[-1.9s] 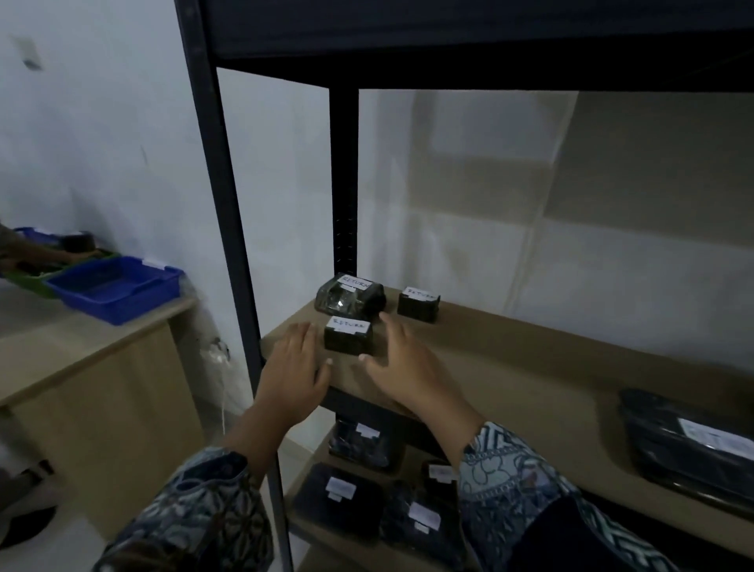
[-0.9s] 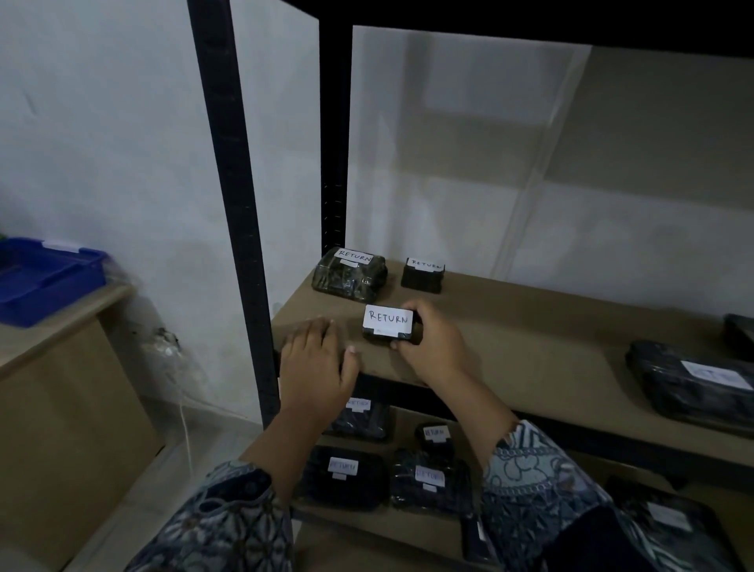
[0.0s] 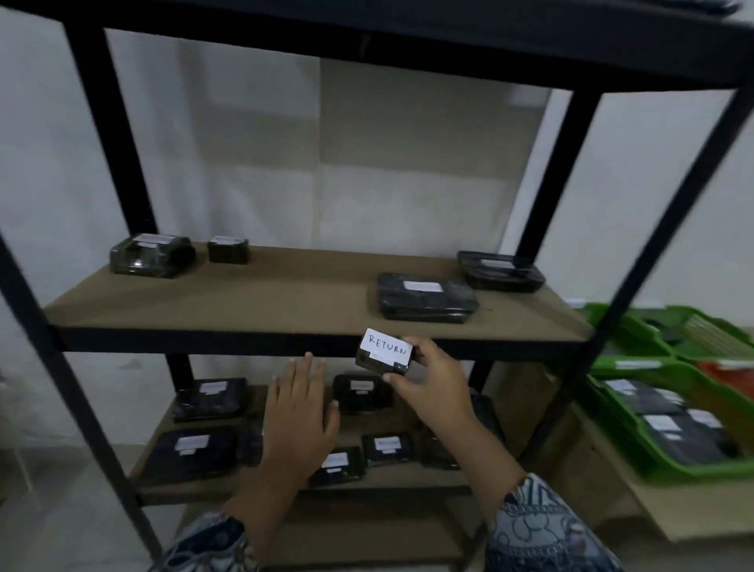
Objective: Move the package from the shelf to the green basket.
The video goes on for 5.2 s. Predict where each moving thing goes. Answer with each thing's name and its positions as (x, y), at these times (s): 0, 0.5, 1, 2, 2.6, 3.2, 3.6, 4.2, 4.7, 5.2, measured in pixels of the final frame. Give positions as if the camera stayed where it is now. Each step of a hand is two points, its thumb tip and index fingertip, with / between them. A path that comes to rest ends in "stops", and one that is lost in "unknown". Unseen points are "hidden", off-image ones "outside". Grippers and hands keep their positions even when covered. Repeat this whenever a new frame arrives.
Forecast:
small black box package with RETURN label: (384, 353) (622, 448) (721, 425) (740, 446) (736, 457) stops
left hand: (333, 401)/(318, 367) (550, 472)/(536, 421) (671, 443)/(660, 406) (672, 430)/(645, 402) (665, 441)/(639, 413) (668, 419)/(636, 393) (583, 417)/(552, 389) (350, 383)/(323, 349) (239, 316)/(215, 298) (191, 303)/(183, 297)
right hand: (386, 375)/(397, 338) (616, 474)/(629, 439) (717, 445)/(729, 422) outside/(742, 433) (747, 460)/(726, 440) (690, 408)/(672, 385) (597, 417)/(576, 379) (382, 367)/(365, 322) (257, 301)/(250, 270) (222, 259)/(226, 225)

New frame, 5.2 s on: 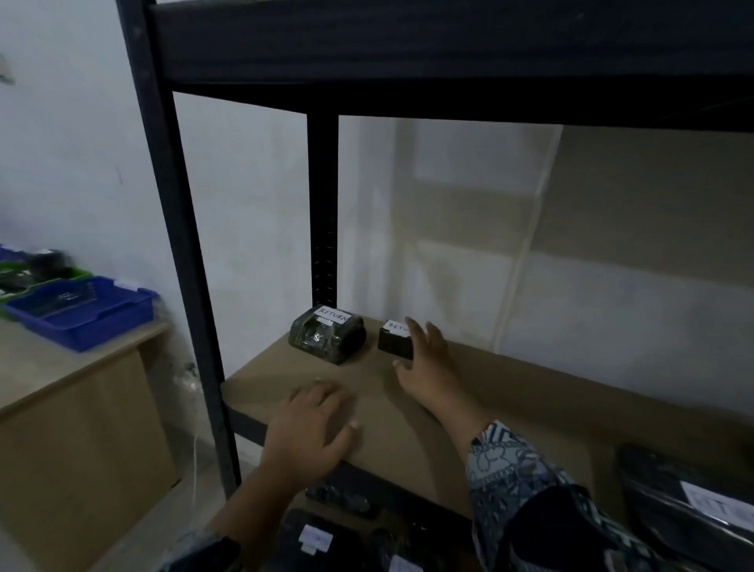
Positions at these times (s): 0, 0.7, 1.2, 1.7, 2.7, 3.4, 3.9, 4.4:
tiny black box package with RETURN label: (397, 339) (403, 363) (411, 381) (541, 517) hidden outside outside outside
left hand: (355, 417)/(348, 396) (348, 421)/(344, 405) (348, 421)/(346, 405) (440, 555)/(424, 481) unknown
right hand: (397, 358)/(408, 315) (416, 384)/(415, 352) (422, 408)/(424, 369) (554, 559)/(565, 497) unknown

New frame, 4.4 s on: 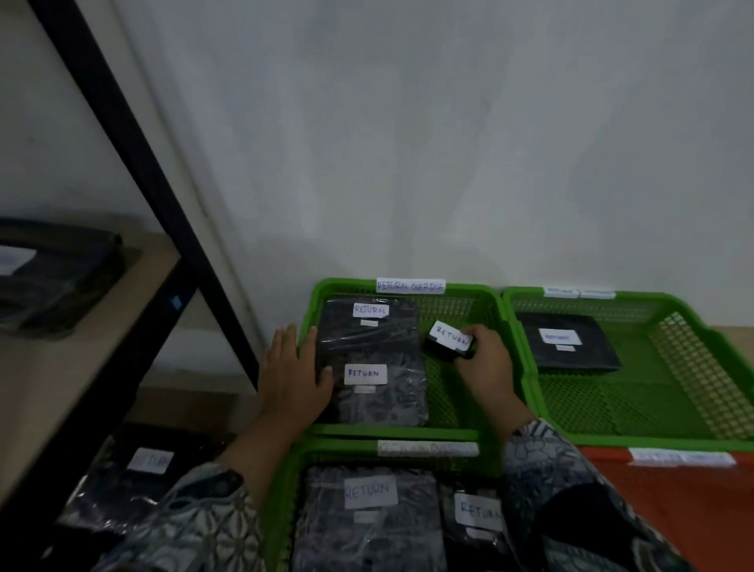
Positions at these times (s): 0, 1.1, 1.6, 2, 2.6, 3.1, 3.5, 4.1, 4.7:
tiny black box package with RETURN label: (450, 341) (438, 325) stops
left hand: (327, 364)/(307, 331) (321, 382)/(304, 337) outside/(232, 493) outside outside outside outside outside outside
right hand: (460, 361)/(463, 334) (416, 357)/(423, 325) (235, 566)/(272, 476) outside outside outside outside outside outside

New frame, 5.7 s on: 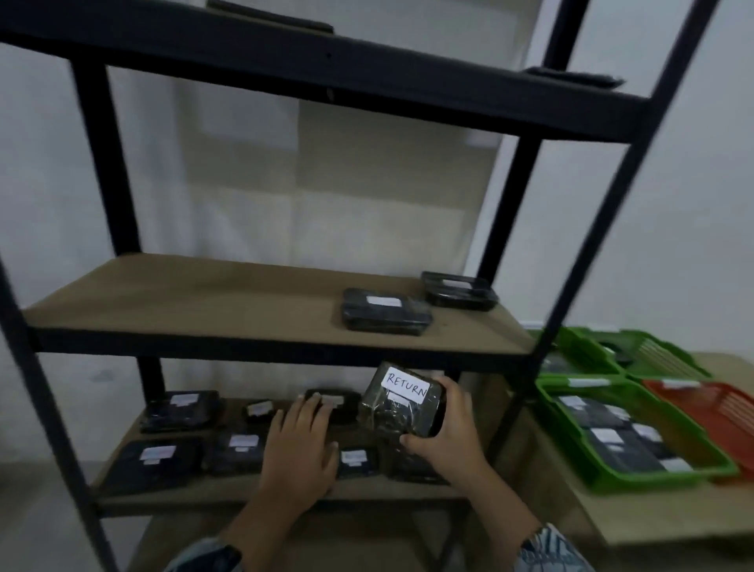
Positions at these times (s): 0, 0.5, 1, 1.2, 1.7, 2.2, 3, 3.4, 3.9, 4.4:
chunky glossy taped package with RETURN label: (402, 403) (602, 473) (643, 415) (629, 390) (604, 353) (574, 349) (556, 363) (567, 352) (570, 359) (570, 359)
left hand: (332, 463)/(327, 415) (533, 496)/(527, 448) (592, 414)/(585, 384) (586, 393)/(579, 363) (566, 368)/(552, 352) (540, 361)/(515, 357) (535, 366)/(511, 359) (544, 357)/(519, 343) (559, 407)/(535, 393) (522, 484)/(495, 467)
right hand: (401, 436)/(428, 376) (605, 511)/(635, 456) (643, 435)/(673, 403) (630, 405)/(656, 379) (611, 363)/(620, 339) (587, 356)/(581, 332) (575, 359)/(567, 346) (572, 353)/(566, 339) (571, 386)/(562, 368) (532, 457)/(513, 435)

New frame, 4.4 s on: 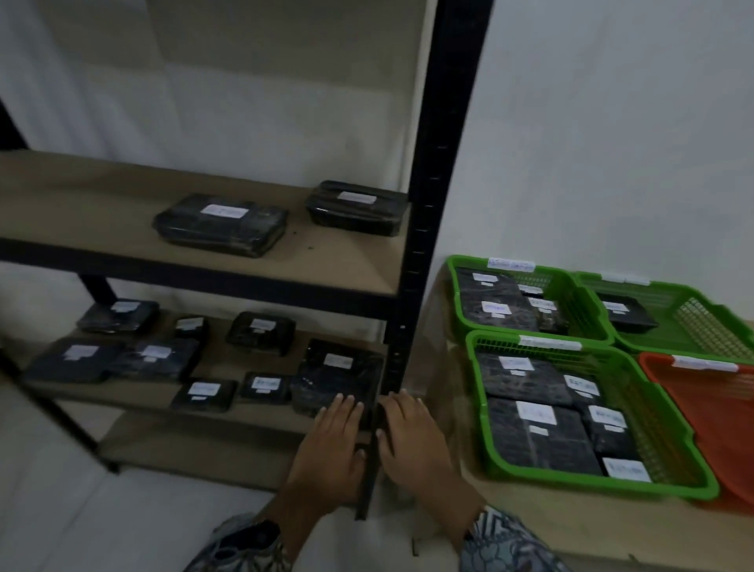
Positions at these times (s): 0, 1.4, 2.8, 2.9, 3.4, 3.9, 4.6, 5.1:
flat black wrapped package with RETURN label: (265, 387) (265, 387) (265, 387) (265, 387) (261, 387) (258, 382) (281, 398) (400, 432)
left hand: (361, 454)/(354, 426) (266, 444)/(269, 415) (250, 438)/(250, 411) (248, 435)/(248, 409) (246, 436)/(248, 410) (247, 439)/(248, 412) (237, 436)/(243, 406) (339, 444)/(358, 400)
right hand: (379, 426)/(379, 395) (326, 421)/(327, 393) (264, 398)/(277, 378) (266, 398)/(276, 380) (264, 404)/(282, 364) (261, 399)/(276, 362) (271, 432)/(312, 386) (383, 479)/(438, 431)

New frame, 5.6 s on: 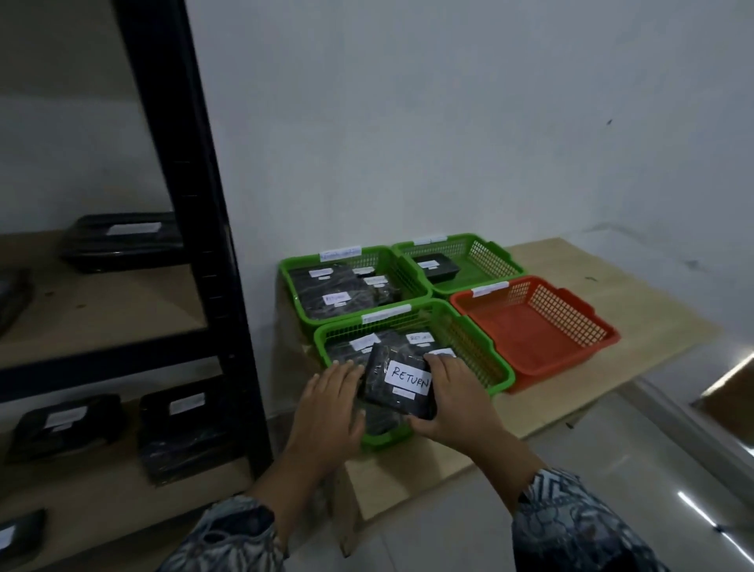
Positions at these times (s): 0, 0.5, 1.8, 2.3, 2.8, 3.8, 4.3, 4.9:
flat black wrapped package with RETURN label: (399, 380) (415, 312) (394, 294) (390, 301) (390, 299) (390, 299) (390, 299) hidden
left hand: (360, 415)/(357, 374) (382, 335)/(375, 311) (379, 306)/(366, 295) (379, 306)/(368, 299) (372, 305)/(364, 293) (321, 374)/(311, 358) (165, 507)/(157, 473) outside
right hand: (405, 420)/(424, 367) (419, 339)/(434, 299) (407, 301)/(395, 287) (403, 308)/(388, 290) (402, 283)/(392, 272) (324, 360)/(317, 336) (207, 493)/(220, 466) outside/(9, 510)

